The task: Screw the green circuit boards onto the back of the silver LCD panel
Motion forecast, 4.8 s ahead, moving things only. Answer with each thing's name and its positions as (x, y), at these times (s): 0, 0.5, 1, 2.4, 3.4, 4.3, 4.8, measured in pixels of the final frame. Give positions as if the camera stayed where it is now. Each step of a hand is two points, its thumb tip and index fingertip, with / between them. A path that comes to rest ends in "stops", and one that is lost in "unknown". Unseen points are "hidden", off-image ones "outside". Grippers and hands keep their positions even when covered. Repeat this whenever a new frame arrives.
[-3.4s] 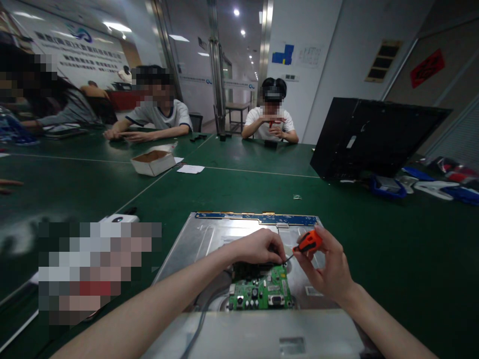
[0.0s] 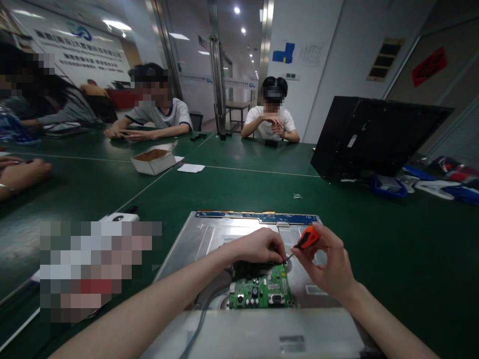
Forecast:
right hand: (298, 250)/(315, 223) (298, 250)/(314, 223) (300, 249)/(315, 222) (301, 249)/(313, 223) (302, 250)/(320, 230) (301, 249)/(314, 229) (299, 240)/(302, 216)

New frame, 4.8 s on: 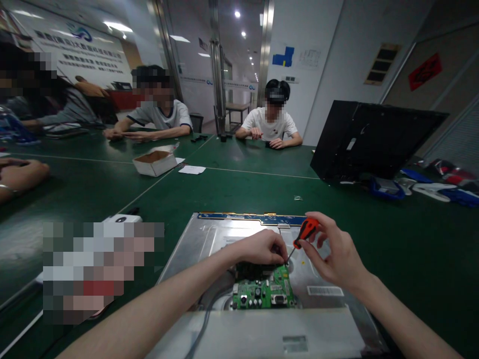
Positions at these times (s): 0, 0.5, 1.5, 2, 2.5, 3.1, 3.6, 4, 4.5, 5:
right hand: (303, 241)/(305, 217) (293, 222)/(303, 228) (309, 241)/(304, 237) (304, 241)/(302, 237) (299, 241)/(303, 239) (301, 244)/(303, 241) (301, 250)/(301, 246) (309, 248)/(297, 243) (306, 245)/(299, 240) (306, 244)/(301, 241)

